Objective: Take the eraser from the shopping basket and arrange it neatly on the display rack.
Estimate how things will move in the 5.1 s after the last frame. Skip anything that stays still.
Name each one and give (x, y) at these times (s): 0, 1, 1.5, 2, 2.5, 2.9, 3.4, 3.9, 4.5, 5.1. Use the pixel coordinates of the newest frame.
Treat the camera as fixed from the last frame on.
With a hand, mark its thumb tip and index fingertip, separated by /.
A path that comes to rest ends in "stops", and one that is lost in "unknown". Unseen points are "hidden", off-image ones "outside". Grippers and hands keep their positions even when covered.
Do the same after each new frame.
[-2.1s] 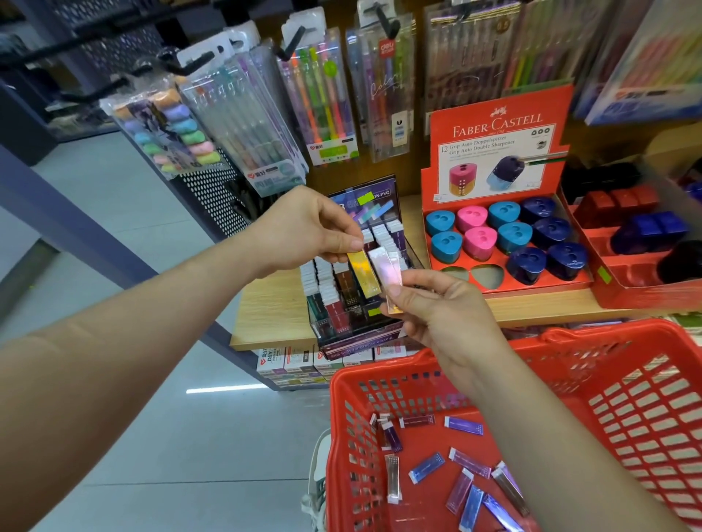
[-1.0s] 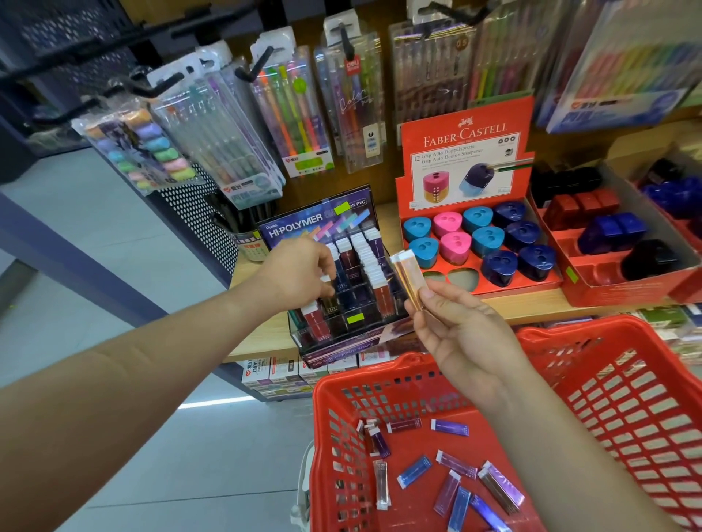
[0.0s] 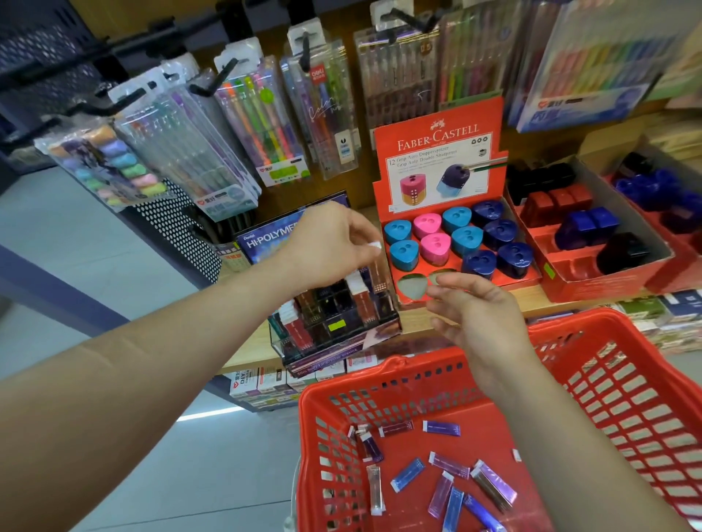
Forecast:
rose-gold eraser pair: (377, 269) (367, 260) (363, 260) (366, 266) (366, 266) (366, 266) hidden hidden hidden hidden
blue eraser: (407, 475) (407, 475) (407, 475) (407, 475) (407, 475) (407, 475) hidden hidden hidden (462, 437)
blue eraser: (453, 510) (453, 510) (453, 510) (453, 510) (453, 510) (453, 510) (457, 500) (463, 503) (472, 480) (489, 437)
pink eraser: (441, 495) (441, 495) (441, 495) (441, 495) (441, 495) (441, 495) (448, 484) hidden hidden (518, 465)
left hand: (379, 249)/(383, 240) (367, 241)/(367, 237) (358, 239)/(365, 237) (368, 239)/(369, 231) (412, 423)/(424, 418) (437, 499)/(401, 449) (456, 520)/(434, 479) (462, 516)/(442, 474) (452, 508)/(449, 509) (473, 413)/(454, 392)
right hand: (432, 288)/(432, 277) (394, 320)/(386, 287) (397, 317)/(388, 289) (410, 322)/(399, 301) (536, 435)/(529, 414) (503, 520)/(526, 452) (503, 475)/(506, 446) (511, 493)/(495, 485) (457, 496)/(450, 495) (461, 385)/(448, 401)

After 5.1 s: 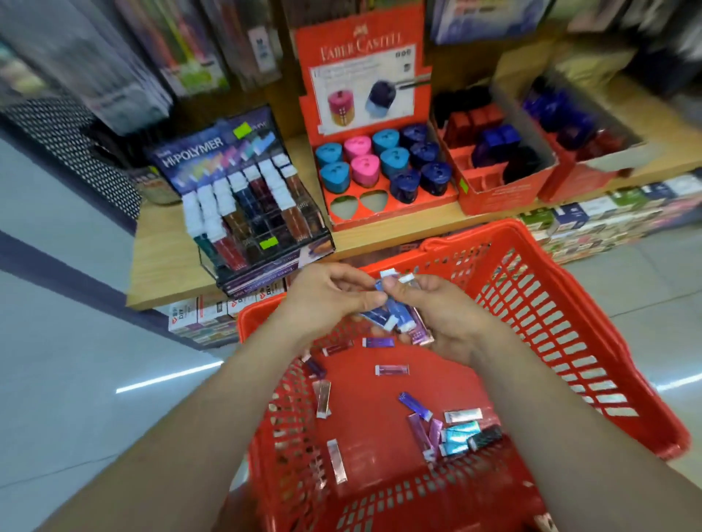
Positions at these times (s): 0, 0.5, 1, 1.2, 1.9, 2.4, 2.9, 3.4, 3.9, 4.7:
blue eraser: (378, 318) (284, 228) (260, 194) (237, 192) (232, 187) (247, 205) hidden hidden hidden hidden
blue eraser: (397, 309) (313, 194) (253, 200) (261, 200) (281, 189) (274, 182) (300, 165) (216, 168) (233, 185) hidden
bronze eraser: hidden (357, 203) (312, 209) (316, 206) (342, 213) (334, 216) (349, 206) (332, 210) (317, 198) (275, 166)
pink eraser: hidden hidden hidden hidden hidden (356, 222) (371, 216) (361, 228) (350, 228) (367, 233)
pink eraser: (419, 327) (331, 265) (274, 264) (279, 258) (317, 240) (316, 238) (323, 231) (332, 228) (326, 229) (338, 241)
left hand: (390, 301)/(375, 289) (299, 204)/(296, 168) (244, 167)/(247, 164) (207, 165)/(207, 161) (219, 160)/(214, 162) (247, 184)/(239, 184) (307, 215)/(303, 213) (217, 156)/(218, 152) (237, 177)/(238, 182) (262, 159)/(263, 156)
right hand: (379, 279)/(369, 296) (299, 214)/(303, 203) (261, 227)/(263, 223) (272, 214)/(271, 215) (310, 229)/(308, 225) (301, 223)/(304, 219) (314, 204)/(313, 204) (332, 207)/(316, 206) (314, 221)/(314, 214) (338, 225)/(327, 204)

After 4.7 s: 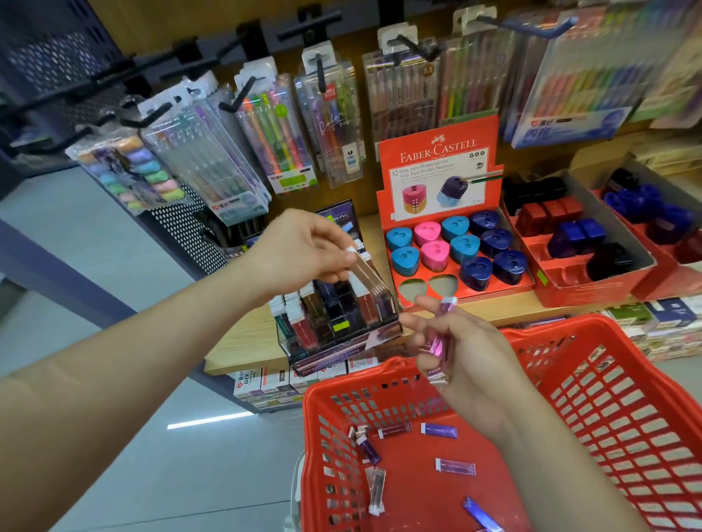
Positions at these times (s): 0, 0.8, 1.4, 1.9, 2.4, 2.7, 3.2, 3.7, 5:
pink eraser: (442, 327) (432, 302) (405, 295) (320, 266) (327, 287) (351, 271) (327, 248) (332, 264) hidden
pink eraser: (437, 365) (461, 370) (442, 350) (426, 333) (415, 329) (418, 332) (421, 310) (414, 306) (319, 252)
rose-gold eraser: hidden hidden hidden (448, 352) (440, 387) (442, 365) (453, 350) (448, 348) (443, 325)
left hand: (351, 259)/(351, 255) (368, 254)/(360, 250) (399, 262)/(400, 270) (300, 251)/(300, 250) (321, 271)/(324, 264) (338, 253)/(337, 255) (317, 227)/(314, 234) (330, 245)/(321, 253) (311, 231)/(310, 235)
right hand: (418, 323)/(407, 300) (428, 314)/(417, 310) (407, 314)/(405, 304) (418, 332)/(419, 290) (411, 325)/(398, 314) (397, 338)/(393, 312) (414, 317)/(419, 294) (408, 308)/(417, 286) (428, 316)/(425, 285)

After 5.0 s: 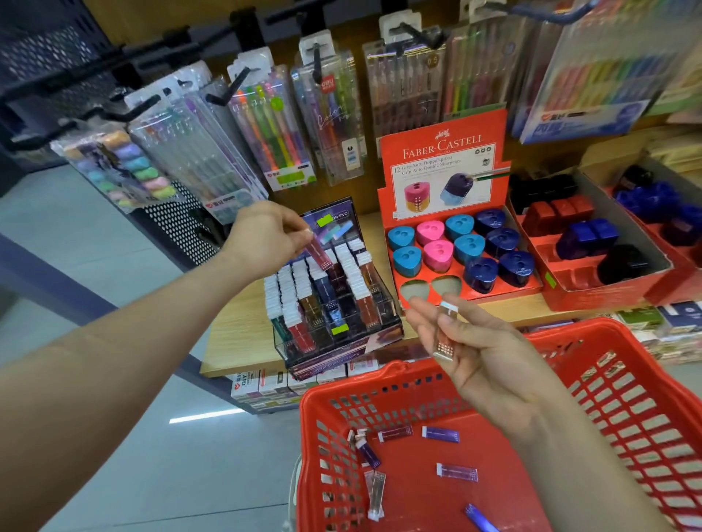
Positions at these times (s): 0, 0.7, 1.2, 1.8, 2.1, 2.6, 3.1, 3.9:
pink eraser: (317, 252) (332, 266) (336, 274) hidden hidden hidden hidden hidden
rose-gold eraser: (445, 331) (430, 301) (417, 290) (379, 249) (367, 267) (370, 276) hidden hidden
left hand: (309, 231)/(308, 235) (332, 244)/(329, 241) (333, 251)/(329, 261) (366, 231)/(369, 228) (368, 245)/(365, 242) (372, 250)/(366, 255) (454, 387)/(456, 387) outside/(504, 530)
right hand: (430, 322)/(427, 288) (428, 312)/(414, 305) (429, 314)/(430, 301) (437, 306)/(436, 293) (425, 329)/(416, 310) (436, 338)/(422, 321) (545, 455)/(527, 439) outside/(516, 517)

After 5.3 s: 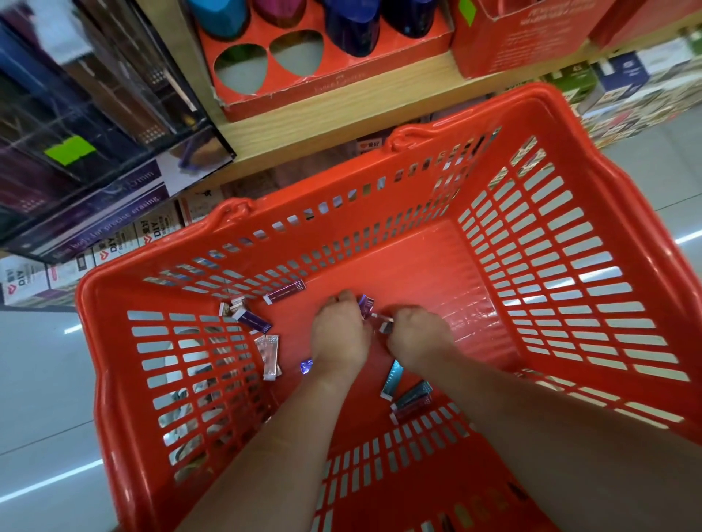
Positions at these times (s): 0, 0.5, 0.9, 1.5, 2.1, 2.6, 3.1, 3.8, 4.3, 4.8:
pink eraser: (364, 306) (337, 282) (312, 261) hidden outside outside outside hidden hidden hidden
pink eraser: hidden (364, 333) (358, 357) (219, 228) (220, 132) (228, 113) (160, 63) (112, 4) outside outside
purple eraser: (369, 302) (347, 277) (337, 246) hidden outside outside outside outside (108, 7) outside
teal eraser: hidden hidden hidden hidden hidden hidden (221, 114) (177, 87) (187, 87) (196, 88)
dark teal eraser: hidden hidden (390, 348) (310, 303) (293, 193) (302, 182) (282, 187) (229, 171) (225, 180) (245, 175)
bronze eraser: hidden (373, 273) hidden hidden outside outside outside outside outside outside
left hand: (362, 311)/(351, 299) (358, 293)/(361, 285) (353, 268)/(358, 246) outside outside outside outside outside outside outside
right hand: (391, 323)/(390, 316) (360, 265)/(363, 304) (351, 253)/(327, 295) (193, 75)/(148, 117) (129, 68)/(140, 74) (167, 61)/(161, 97) (114, 12)/(129, 68) outside outside outside/(107, 29)

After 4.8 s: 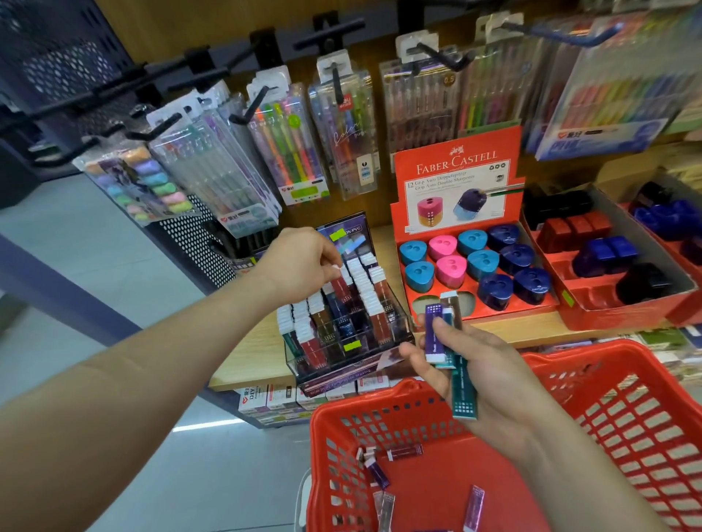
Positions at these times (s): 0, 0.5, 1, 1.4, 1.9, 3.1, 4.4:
purple eraser: (435, 332) (435, 331) (422, 319) (412, 292) (331, 300) (333, 250) hidden
teal eraser: (448, 351) (455, 350) (462, 342) (453, 360) (456, 339) (428, 355) (436, 316)
dark teal eraser: (464, 390) (465, 399) (462, 399) (450, 404) (465, 397) (455, 413) (471, 386)
bronze eraser: (451, 309) (450, 305) (463, 301) (463, 307) (469, 303) (435, 320) (459, 295)
left hand: (340, 267)/(339, 263) (350, 279)/(348, 274) (352, 289)/(357, 287) (387, 300)/(391, 297) (325, 280)/(327, 273) (316, 243)/(320, 233) (429, 295)/(426, 298)
right hand: (428, 319)/(415, 323) (429, 323)/(422, 327) (419, 321)/(431, 323) (429, 313)/(419, 320) (450, 308)/(423, 308) (420, 335)/(403, 339) (435, 307)/(429, 311)

